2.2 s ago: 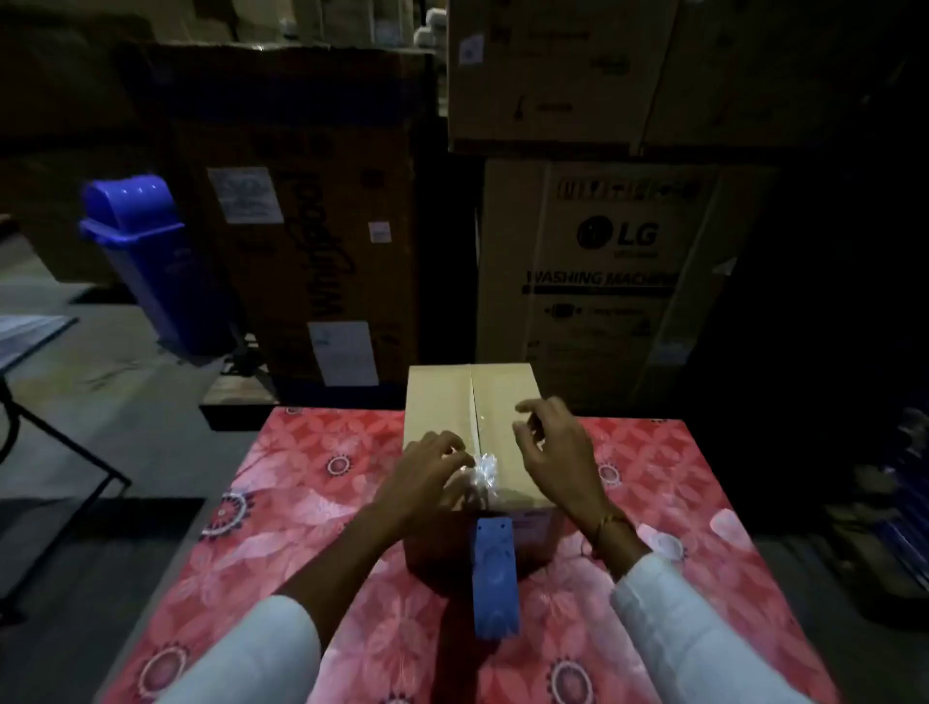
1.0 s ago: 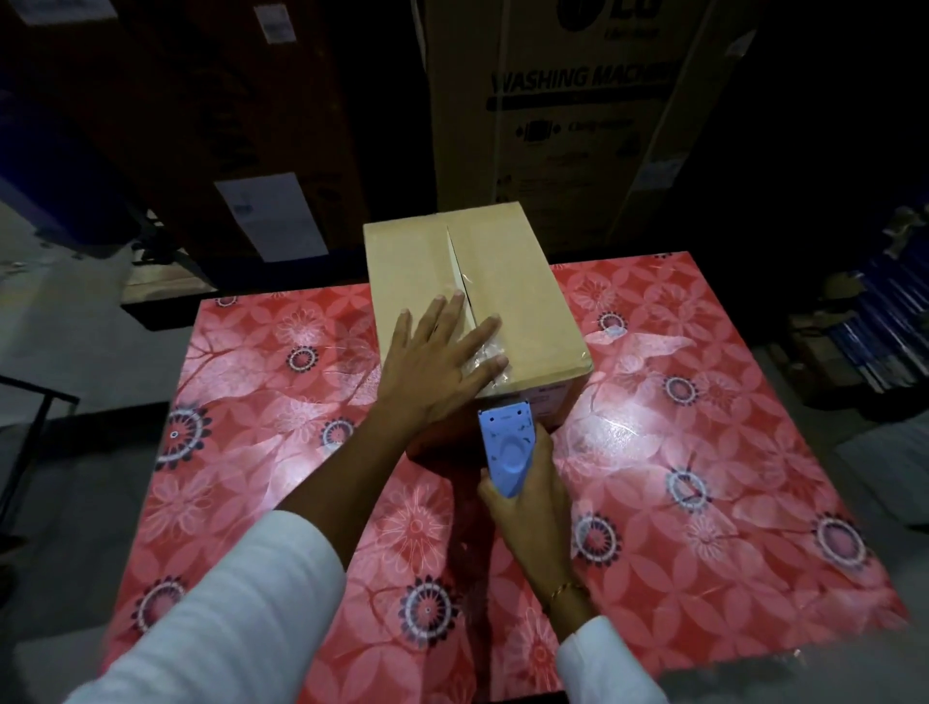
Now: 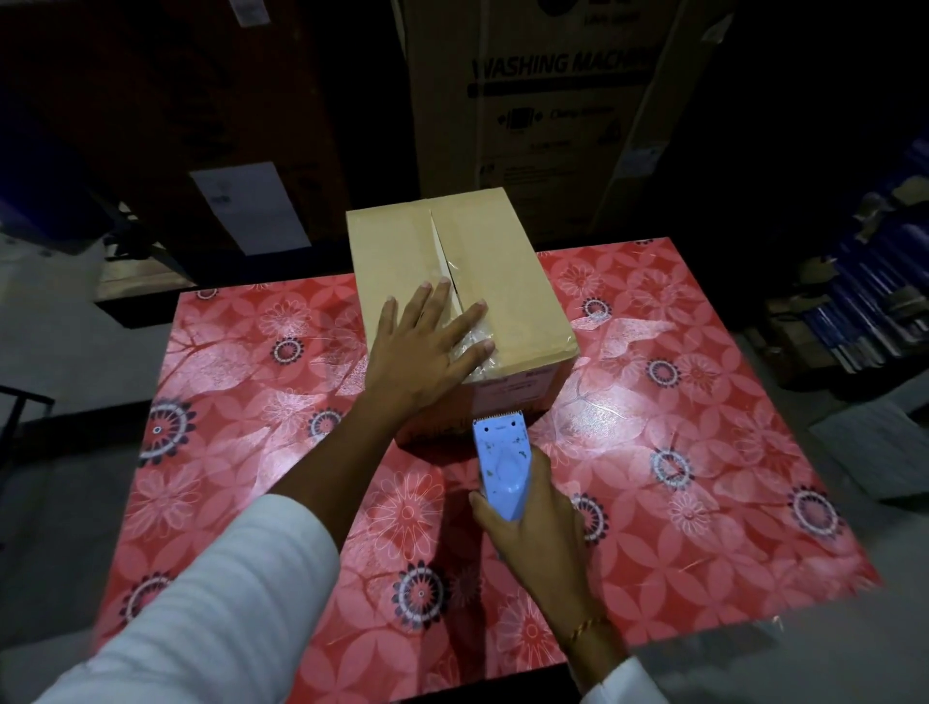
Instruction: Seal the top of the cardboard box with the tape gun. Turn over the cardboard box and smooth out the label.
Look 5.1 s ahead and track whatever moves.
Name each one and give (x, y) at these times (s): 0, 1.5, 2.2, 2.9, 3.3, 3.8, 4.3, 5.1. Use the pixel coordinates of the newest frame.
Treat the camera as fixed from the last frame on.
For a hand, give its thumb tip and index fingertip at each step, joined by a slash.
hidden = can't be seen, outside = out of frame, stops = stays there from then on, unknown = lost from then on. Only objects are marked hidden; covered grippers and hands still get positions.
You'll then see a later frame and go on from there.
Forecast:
small brown cardboard box: (460, 311) (460, 311) (460, 311) (460, 311) (460, 311) (460, 311) (460, 311) (490, 323)
blue tape gun with clear tape roll: (505, 473) (511, 500) (526, 563) (621, 504) (676, 462) (689, 457) (696, 473) (696, 473)
left hand: (485, 341)/(478, 297) (486, 341)/(478, 298) (484, 341)/(477, 297) (603, 490)/(588, 490) (656, 453)/(639, 457) (619, 433)/(614, 436) (425, 396)/(355, 376) (378, 220)/(355, 247)
right hand: (471, 494)/(520, 449) (485, 515)/(525, 483) (514, 541)/(531, 524) (625, 472)/(609, 484) (677, 435)/(668, 458) (678, 412)/(675, 402) (551, 373)/(566, 313) (582, 200)/(583, 191)

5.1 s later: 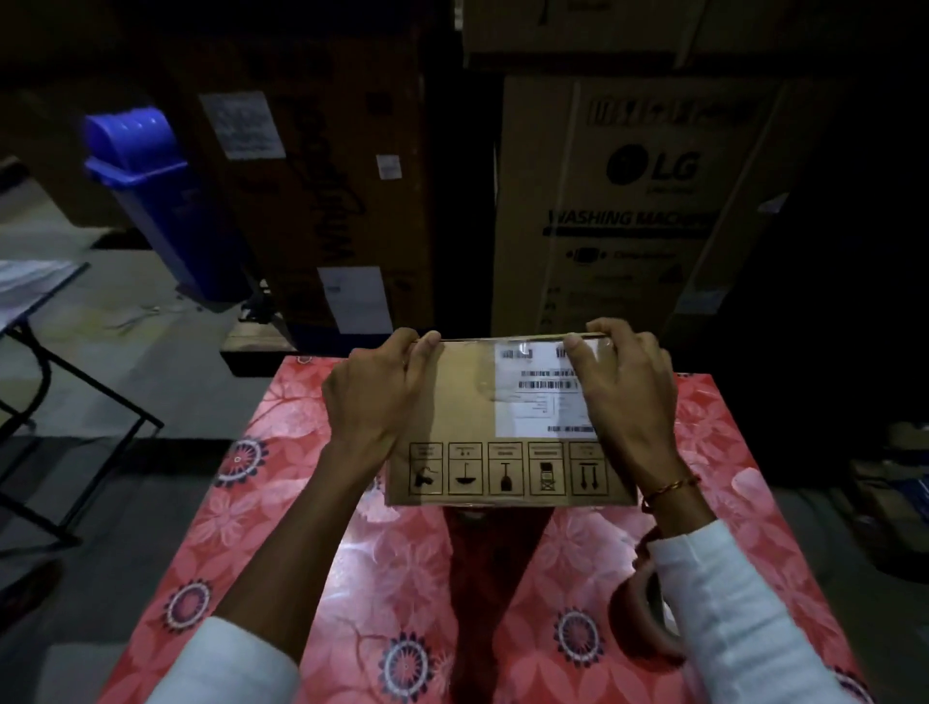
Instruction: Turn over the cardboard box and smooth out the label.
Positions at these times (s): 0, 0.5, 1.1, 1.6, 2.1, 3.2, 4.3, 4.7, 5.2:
left hand: (428, 334)/(412, 348) (474, 322)/(474, 338) (471, 324)/(470, 342) (471, 327)/(472, 342) (473, 333)/(471, 347) (471, 331)/(472, 347) (527, 369)/(483, 339) (509, 343)/(481, 343) (514, 341)/(485, 347)
right hand: (578, 340)/(587, 332) (555, 324)/(557, 336) (538, 334)/(562, 341) (520, 350)/(539, 334) (511, 329)/(544, 345) (525, 360)/(531, 328) (539, 353)/(533, 333) (545, 340)/(538, 341) (539, 346)/(554, 349)

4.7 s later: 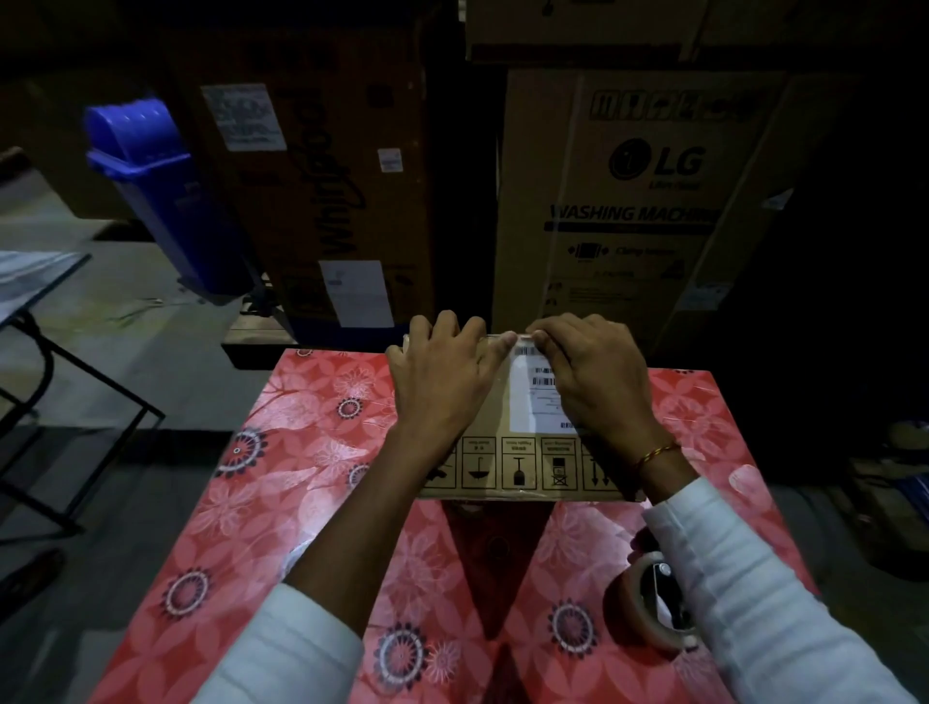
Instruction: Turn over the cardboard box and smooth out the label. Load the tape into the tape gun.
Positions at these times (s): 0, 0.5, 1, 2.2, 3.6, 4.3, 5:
small brown cardboard box: (518, 418) (520, 422) (520, 425) (505, 420) (317, 427) (375, 429) (375, 429)
blue tape gun with clear tape roll: (659, 594) (659, 594) (659, 594) (659, 594) (659, 594) (685, 587) (688, 604)
left hand: (506, 335)/(479, 335) (511, 334)/(482, 339) (508, 340)/(505, 335) (444, 349)/(422, 324) (395, 447)/(405, 409) (641, 569)/(643, 556) (656, 552)/(630, 517)
right hand: (541, 333)/(535, 334) (536, 339)/(552, 342) (550, 340)/(541, 333) (575, 345)/(604, 337) (458, 486)/(472, 458) (695, 587)/(712, 558) (672, 587)/(658, 572)

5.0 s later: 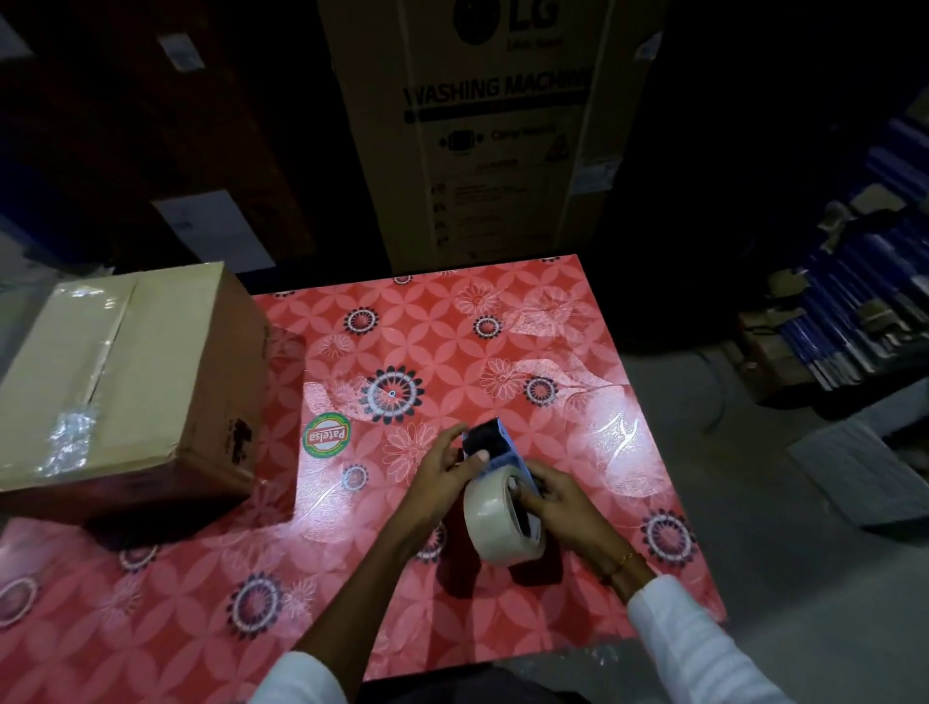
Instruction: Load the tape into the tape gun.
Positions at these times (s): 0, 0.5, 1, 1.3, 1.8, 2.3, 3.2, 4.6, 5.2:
blue tape gun with clear tape roll: (501, 498) (492, 520) (491, 529) (491, 529) (469, 530) (469, 556) (452, 572) (468, 590) (474, 599)
left hand: (487, 451)/(470, 421) (485, 472)/(491, 451) (483, 477)/(488, 455) (490, 470)/(489, 461) (486, 483)/(493, 463) (480, 520)/(490, 486) (472, 476)/(478, 484) (451, 500)/(454, 504) (447, 511)/(448, 508)
right hand: (505, 481)/(497, 469) (513, 479)/(502, 450) (485, 458)/(489, 461) (486, 453)/(490, 458) (490, 453)/(494, 457) (486, 456)/(492, 460) (477, 465)/(482, 474) (485, 493)/(490, 501) (479, 494)/(482, 504)

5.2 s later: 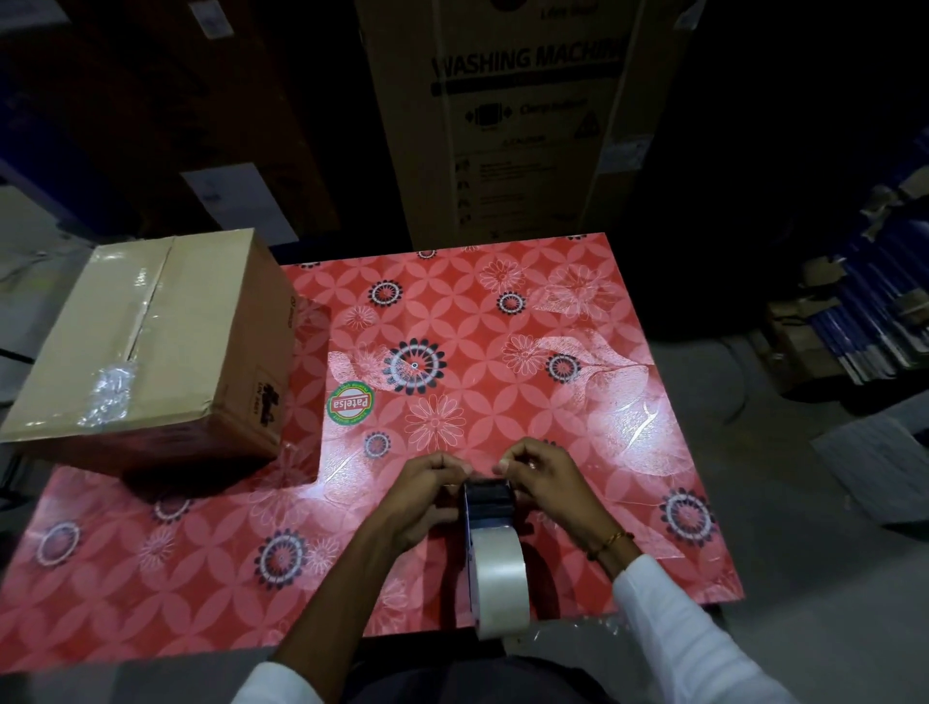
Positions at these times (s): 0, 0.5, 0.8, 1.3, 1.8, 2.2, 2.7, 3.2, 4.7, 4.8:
left hand: (468, 479)/(469, 476) (473, 480)/(478, 486) (460, 476)/(474, 487) (472, 471)/(477, 486) (470, 477)/(472, 487) (475, 477)/(472, 489) (480, 468)/(482, 485) (482, 483)/(477, 488) stops
right hand: (500, 464)/(503, 474) (501, 467)/(495, 469) (501, 468)/(492, 469) (513, 474)/(497, 478) (516, 478)/(495, 480) (514, 478)/(495, 481) (516, 480)/(497, 482) (516, 480)/(496, 482) (510, 473)/(510, 459) (511, 471)/(510, 460)

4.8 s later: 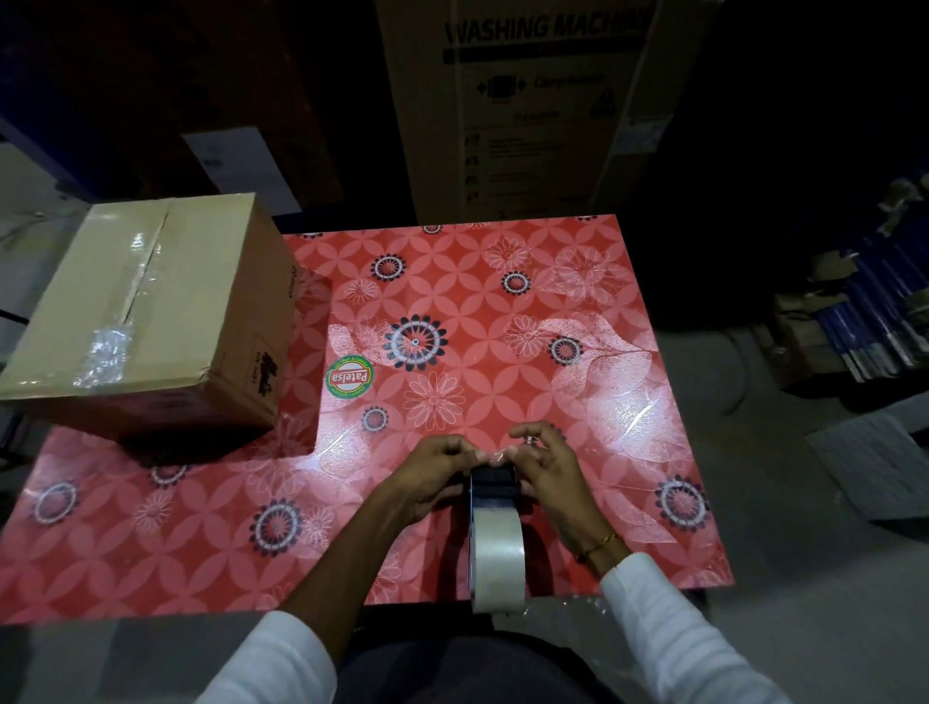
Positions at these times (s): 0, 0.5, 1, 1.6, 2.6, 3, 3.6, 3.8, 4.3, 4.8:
blue tape gun with clear tape roll: (496, 540) (494, 541) (494, 541) (496, 542) (494, 541) (494, 542) (490, 521) (486, 506) (485, 484) (523, 418)
left hand: (485, 457)/(479, 462) (484, 457)/(479, 462) (494, 465)/(491, 468) (488, 471)/(486, 470) (491, 466)/(485, 470) (491, 450)/(482, 468) (473, 444)/(470, 448) (468, 430)/(467, 433) (464, 404)/(457, 403) (502, 378)/(505, 368)
right hand: (509, 451)/(508, 439) (495, 433)/(496, 462) (495, 449)/(493, 460) (497, 448)/(496, 461) (495, 464)/(495, 474) (498, 451)/(496, 464) (502, 457)/(491, 468) (504, 476)/(491, 465) (495, 462)/(490, 435) (538, 402)/(530, 376)

